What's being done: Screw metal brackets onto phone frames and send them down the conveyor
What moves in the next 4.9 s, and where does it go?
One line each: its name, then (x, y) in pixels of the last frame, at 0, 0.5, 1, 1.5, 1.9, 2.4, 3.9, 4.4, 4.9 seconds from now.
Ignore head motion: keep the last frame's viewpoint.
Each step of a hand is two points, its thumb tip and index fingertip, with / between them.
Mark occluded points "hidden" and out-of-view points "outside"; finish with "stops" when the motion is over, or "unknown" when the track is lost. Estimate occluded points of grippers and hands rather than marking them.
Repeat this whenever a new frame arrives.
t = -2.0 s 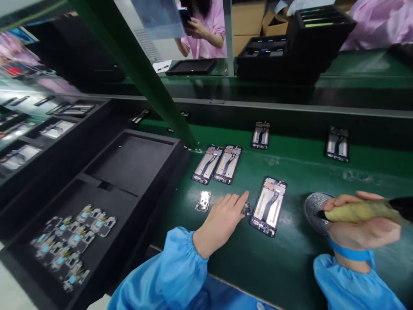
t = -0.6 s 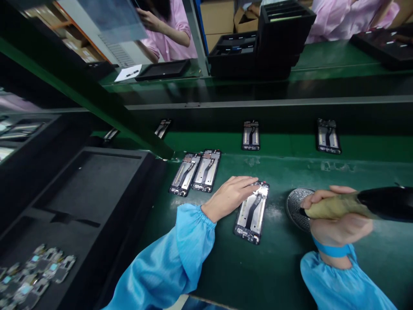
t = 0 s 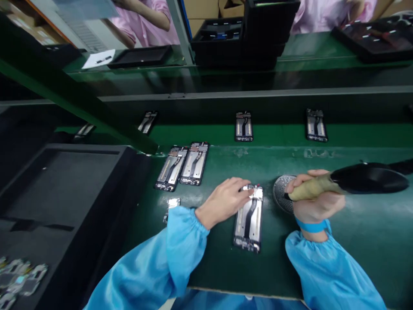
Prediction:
electric screwdriver with taped grip: (332, 183) (345, 194) (323, 183) (322, 183) (326, 178) (331, 192) (326, 179) (298, 202) (287, 205)
black and silver phone frame: (249, 218) (259, 230) (261, 230) (261, 230) (261, 230) (261, 230) (261, 230) (261, 230) (252, 229)
small metal-shielded board: (253, 191) (258, 200) (260, 201) (259, 201) (260, 200) (261, 201) (260, 201) (258, 200) (257, 198)
left hand: (249, 196)/(251, 191) (257, 209)/(262, 202) (258, 209)/(265, 201) (258, 209)/(264, 201) (257, 208)/(264, 201) (247, 211)/(252, 204) (244, 208)/(251, 203) (250, 210)/(254, 203) (253, 217)/(254, 210)
right hand: (342, 197)/(309, 175) (359, 207)/(315, 178) (330, 194)/(298, 172) (331, 199)/(300, 173) (333, 191)/(302, 172) (334, 204)/(298, 176) (324, 189)/(300, 170) (310, 217)/(275, 187) (295, 222)/(266, 193)

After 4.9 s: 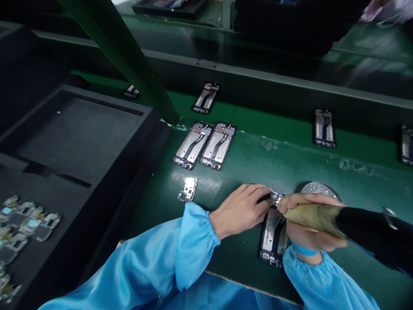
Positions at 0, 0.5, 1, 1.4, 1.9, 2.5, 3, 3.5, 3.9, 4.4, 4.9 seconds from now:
electric screwdriver with taped grip: (339, 221) (387, 233) outside outside (395, 210) (378, 208) (387, 209) (385, 208) (383, 206) (385, 207) (386, 207)
black and silver phone frame: (274, 231) (281, 221) (342, 122) stops
black and silver phone frame: (324, 127) (324, 127) (324, 127) (338, 130) (270, 188) (275, 206) stops
small metal-shielded board: (188, 189) (188, 189) (188, 189) (188, 189) (188, 189) (188, 189) (281, 176) (280, 183) (281, 181) (281, 188) (278, 184)
left hand: (269, 217)/(270, 209) (270, 254)/(276, 232) (312, 150)/(325, 144) (337, 144)/(348, 141) (268, 216)/(273, 209) (187, 195)/(186, 185) (273, 176)/(280, 175) (272, 186)/(279, 183) (273, 182)/(279, 180) (273, 190)/(281, 187) (271, 186)/(278, 181)
right hand: (349, 244)/(309, 200) (363, 234)/(346, 198) outside/(387, 202) outside/(394, 202) (407, 231)/(351, 192) (408, 232)/(353, 192) (398, 226)/(353, 190) stops

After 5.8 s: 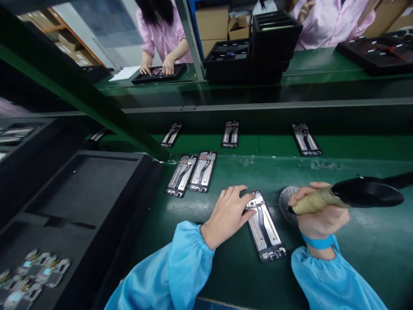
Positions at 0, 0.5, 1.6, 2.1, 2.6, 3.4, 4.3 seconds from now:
electric screwdriver with taped grip: (334, 195) (367, 208) (346, 198) (339, 197) (343, 208) (362, 208) hidden
black and silver phone frame: (264, 226) (260, 239) (264, 240) stops
small metal-shielded board: (254, 200) (265, 211) (266, 209) (265, 211) stops
left hand: (253, 208)/(254, 198) (260, 220)/(267, 214) (261, 216)/(268, 212) (254, 220)/(258, 212) stops
right hand: (341, 208)/(311, 187) (366, 225)/(324, 188) (359, 214)/(318, 186) (346, 212)/(313, 186) (329, 216)/(302, 189) (362, 225)/(318, 189) unknown

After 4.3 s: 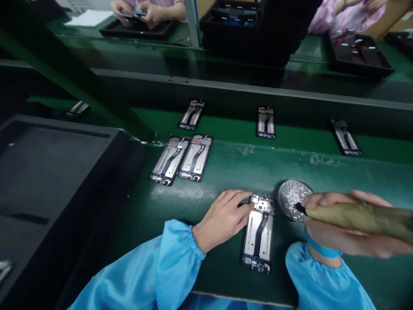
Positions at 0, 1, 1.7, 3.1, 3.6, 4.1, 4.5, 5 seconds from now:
electric screwdriver with taped grip: hidden (333, 212) (381, 206) hidden hidden hidden (341, 197) (341, 197)
black and silver phone frame: (259, 234) (258, 236) (275, 120) stops
black and silver phone frame: (266, 122) (266, 122) (285, 119) (247, 201) stops
small metal-shielded board: hidden hidden hidden hidden outside (213, 206) (250, 181) (257, 181)
left hand: (248, 211)/(252, 207) (264, 267)/(262, 248) (291, 138)/(293, 129) outside/(28, 253) outside (205, 210)/(211, 199) (240, 187)/(245, 181) (251, 184)/(256, 180)

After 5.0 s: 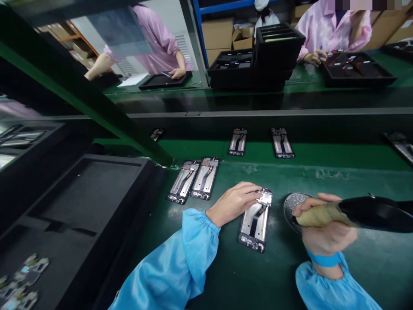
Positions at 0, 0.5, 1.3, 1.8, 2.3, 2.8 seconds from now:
electric screwdriver with taped grip: (342, 212) (342, 212) (340, 210) (362, 218) (342, 215) (331, 215)
black and silver phone frame: (255, 220) (255, 220) (263, 225) (272, 258) (270, 253) (270, 253)
small metal-shielded board: (263, 198) (261, 193) (262, 199) (272, 225) stops
left hand: (258, 201)/(262, 197) (258, 199)/(261, 194) (255, 206)/(260, 202) (266, 232)/(272, 223) stops
right hand: (345, 227)/(320, 198) (345, 226)/(319, 198) (344, 226)/(316, 198) (363, 233)/(328, 200) (351, 231)/(314, 197) (333, 230)/(305, 203)

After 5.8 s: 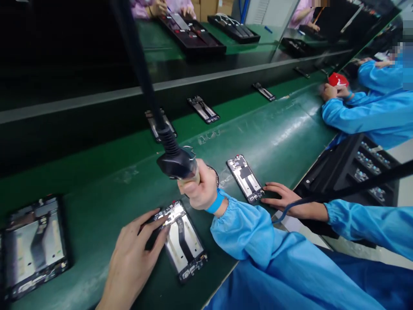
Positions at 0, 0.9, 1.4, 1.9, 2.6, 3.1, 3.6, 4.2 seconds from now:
electric screwdriver with taped grip: (183, 170) (195, 168) (184, 181) (173, 195) (227, 157) (212, 160) (193, 183) (161, 222)
black and silver phone frame: (160, 125) (160, 125) (160, 125) (160, 125) (190, 113) (153, 154) (102, 206) (102, 206)
small metal-shielded board: (171, 214) (149, 227) (165, 221) (158, 226) (156, 224) (154, 223) (154, 229) (150, 233)
right hand: (180, 184)/(178, 170) (194, 181)/(188, 166) unknown

